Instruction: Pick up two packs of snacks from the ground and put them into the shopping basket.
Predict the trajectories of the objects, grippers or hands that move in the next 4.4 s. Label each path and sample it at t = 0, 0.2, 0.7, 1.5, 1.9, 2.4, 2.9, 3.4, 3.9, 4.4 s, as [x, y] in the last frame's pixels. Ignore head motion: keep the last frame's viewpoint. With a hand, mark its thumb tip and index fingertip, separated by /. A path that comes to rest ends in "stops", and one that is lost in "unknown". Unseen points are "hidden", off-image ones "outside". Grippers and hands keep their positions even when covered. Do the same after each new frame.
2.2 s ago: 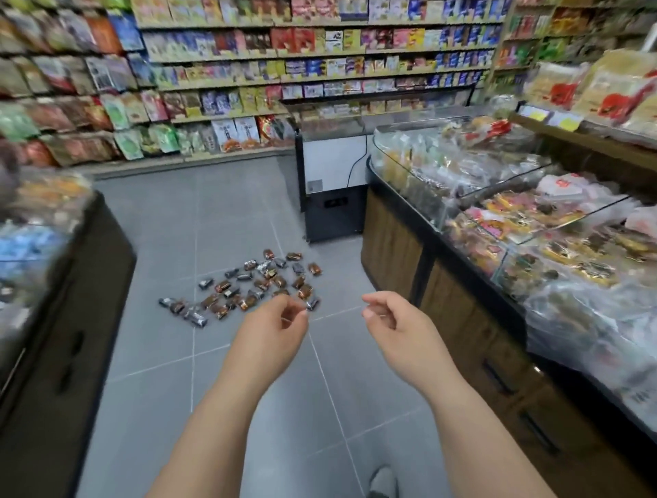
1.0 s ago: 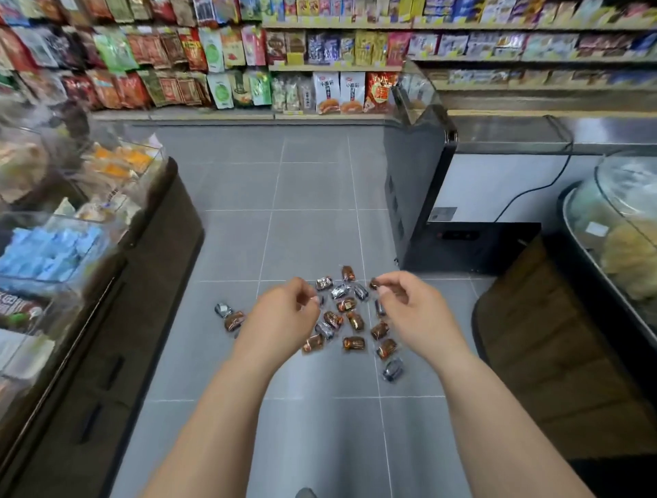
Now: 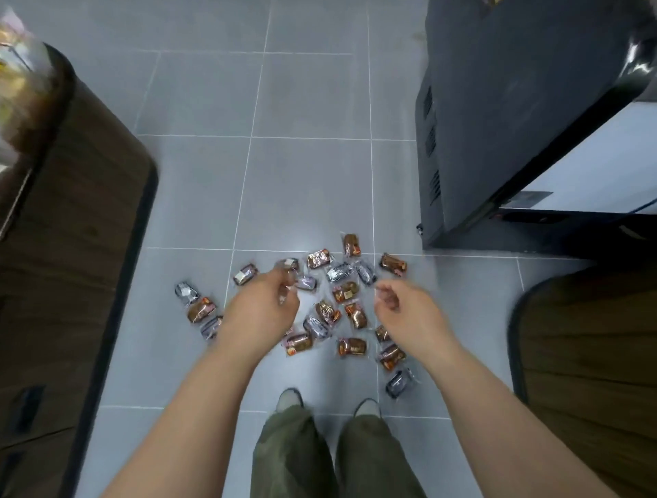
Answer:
brown wrapped snack cake: [299, 344] [299, 344] [299, 344] [305, 346] [309, 318] [294, 223] [286, 76] hidden hidden hidden
brown wrapped snack cake: [352, 347] [352, 347] [352, 347] [346, 346] [345, 313] [379, 221] [582, 47] hidden hidden hidden
left hand: [292, 289]/[292, 279] [294, 291]/[296, 283] [301, 347]/[300, 326] [303, 353]/[300, 331] [316, 324]/[301, 311] [308, 233]/[281, 223] [323, 82]/[240, 61] unknown
right hand: [376, 298]/[370, 284] [362, 301]/[360, 291] [350, 337]/[355, 317] [345, 351]/[348, 332] [337, 319]/[353, 304] [363, 234]/[402, 202] [546, 70]/[634, 10] unknown

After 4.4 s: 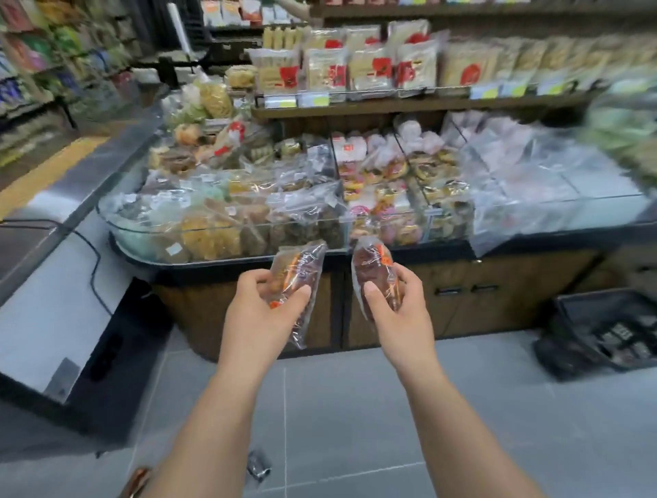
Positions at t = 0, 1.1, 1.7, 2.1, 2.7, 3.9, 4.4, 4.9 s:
brown wrapped snack cake: [295, 279] outside outside outside outside [592, 336] [581, 343] hidden
brown wrapped snack cake: [376, 273] outside outside outside outside [620, 338] [601, 342] [607, 349]
left hand: [306, 284]/[277, 270] outside outside outside outside [609, 341]/[591, 340] [590, 345]/[578, 350] [625, 286]/[621, 286]
right hand: [370, 280]/[390, 259] outside outside outside outside [620, 339]/[628, 343] [608, 344]/[612, 339] [644, 290]/[636, 285]

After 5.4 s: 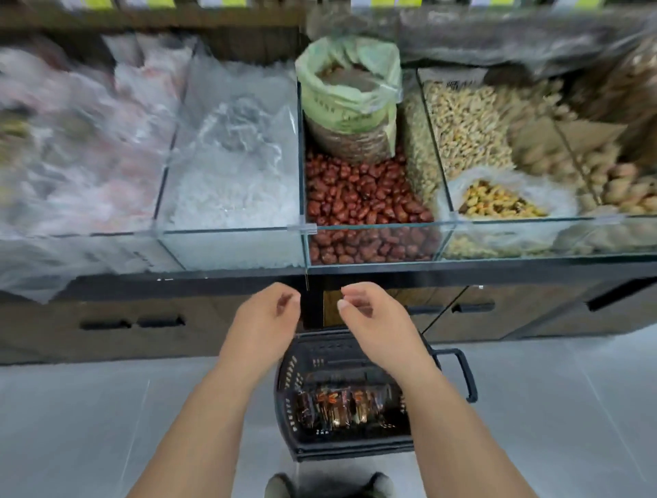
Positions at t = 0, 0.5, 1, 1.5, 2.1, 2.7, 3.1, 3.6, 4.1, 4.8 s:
left hand: [296, 293]/[305, 297] [91, 274]/[112, 280] unknown
right hand: [340, 299]/[338, 287] [205, 249]/[198, 241] outside unknown

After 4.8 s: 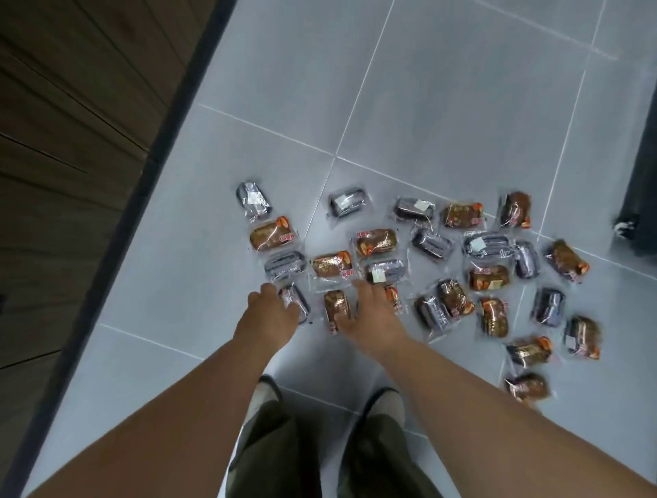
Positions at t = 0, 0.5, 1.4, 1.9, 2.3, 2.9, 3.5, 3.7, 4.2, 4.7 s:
dark wrapped snack cake: [295, 303] [302, 305] [324, 249] hidden hidden hidden hidden hidden hidden hidden
brown wrapped snack cake: [337, 309] [334, 304] [433, 274] hidden hidden hidden hidden hidden hidden hidden
left hand: [294, 300]/[273, 289] [313, 304]/[292, 287] [360, 256]/[300, 225] unknown
right hand: [337, 315]/[354, 279] [323, 320]/[342, 288] [410, 305]/[455, 234] unknown

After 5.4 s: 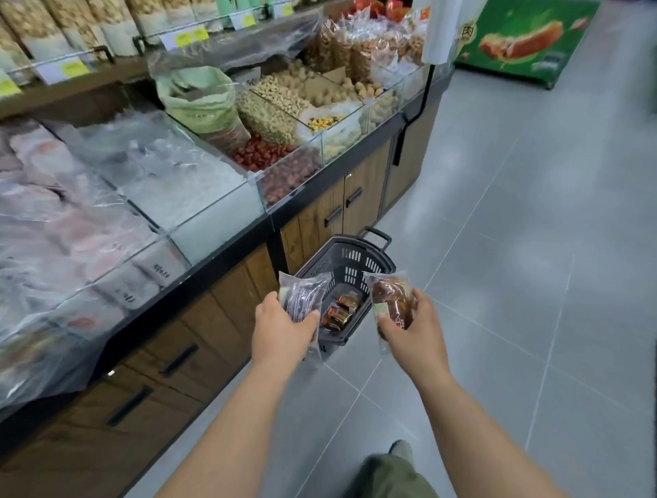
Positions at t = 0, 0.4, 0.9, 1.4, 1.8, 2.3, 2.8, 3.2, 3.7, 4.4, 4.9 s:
dark wrapped snack cake: [303, 298] [324, 265] [307, 246] [305, 264] [316, 296] [328, 320] [328, 326] [328, 326] [328, 326] hidden hidden
brown wrapped snack cake: [391, 300] [400, 234] [351, 210] [336, 230] [339, 265] [341, 296] [346, 296] [346, 296] [346, 296] hidden hidden
left hand: [316, 306]/[283, 290] [346, 263]/[317, 255] [320, 233]/[299, 234] [316, 248]/[300, 252] [324, 280]/[308, 291] [334, 309]/[321, 319] [320, 297]/[320, 299] [295, 238]/[296, 238] [274, 164]/[273, 169] [179, 255]/[184, 268] outside
right hand: [380, 313]/[404, 286] [392, 244]/[403, 226] [346, 218]/[354, 201] [333, 237]/[336, 225] [337, 271]/[339, 259] [339, 302]/[341, 289] [338, 283]/[335, 280] [318, 231]/[313, 232] [297, 162]/[287, 165] [200, 211]/[190, 214] outside

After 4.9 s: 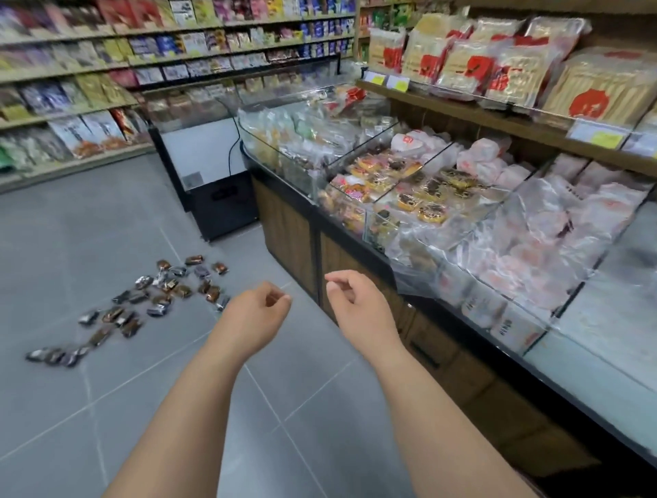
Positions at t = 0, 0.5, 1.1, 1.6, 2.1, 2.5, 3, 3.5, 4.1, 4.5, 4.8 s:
brown wrapped snack cake: [212, 294] [212, 294] [212, 294] [212, 294] [212, 294] [212, 294] [212, 294] [212, 294] [212, 283] [197, 238] [178, 194]
dark wrapped snack cake: [222, 302] [222, 302] [222, 302] [222, 302] [222, 302] [222, 302] [222, 302] [222, 302] [223, 291] [208, 235] [194, 186]
left hand: [287, 293]/[286, 299] [218, 236]/[218, 241] [149, 222]/[147, 228] [126, 203]/[126, 206] [149, 184]/[147, 184] [165, 195]/[167, 196] [201, 247]/[202, 246] [210, 290]/[215, 284] [211, 287]/[211, 277] [198, 238]/[194, 238] [183, 194]/[176, 193]
right hand: [331, 281]/[323, 275] [264, 219]/[259, 218] [193, 195]/[193, 199] [176, 180]/[184, 182] [189, 173]/[198, 176] [202, 193]/[212, 195] [209, 249]/[216, 244] [213, 293]/[226, 290] [215, 293]/[230, 285] [202, 239]/[216, 228] [187, 193]/[203, 181]

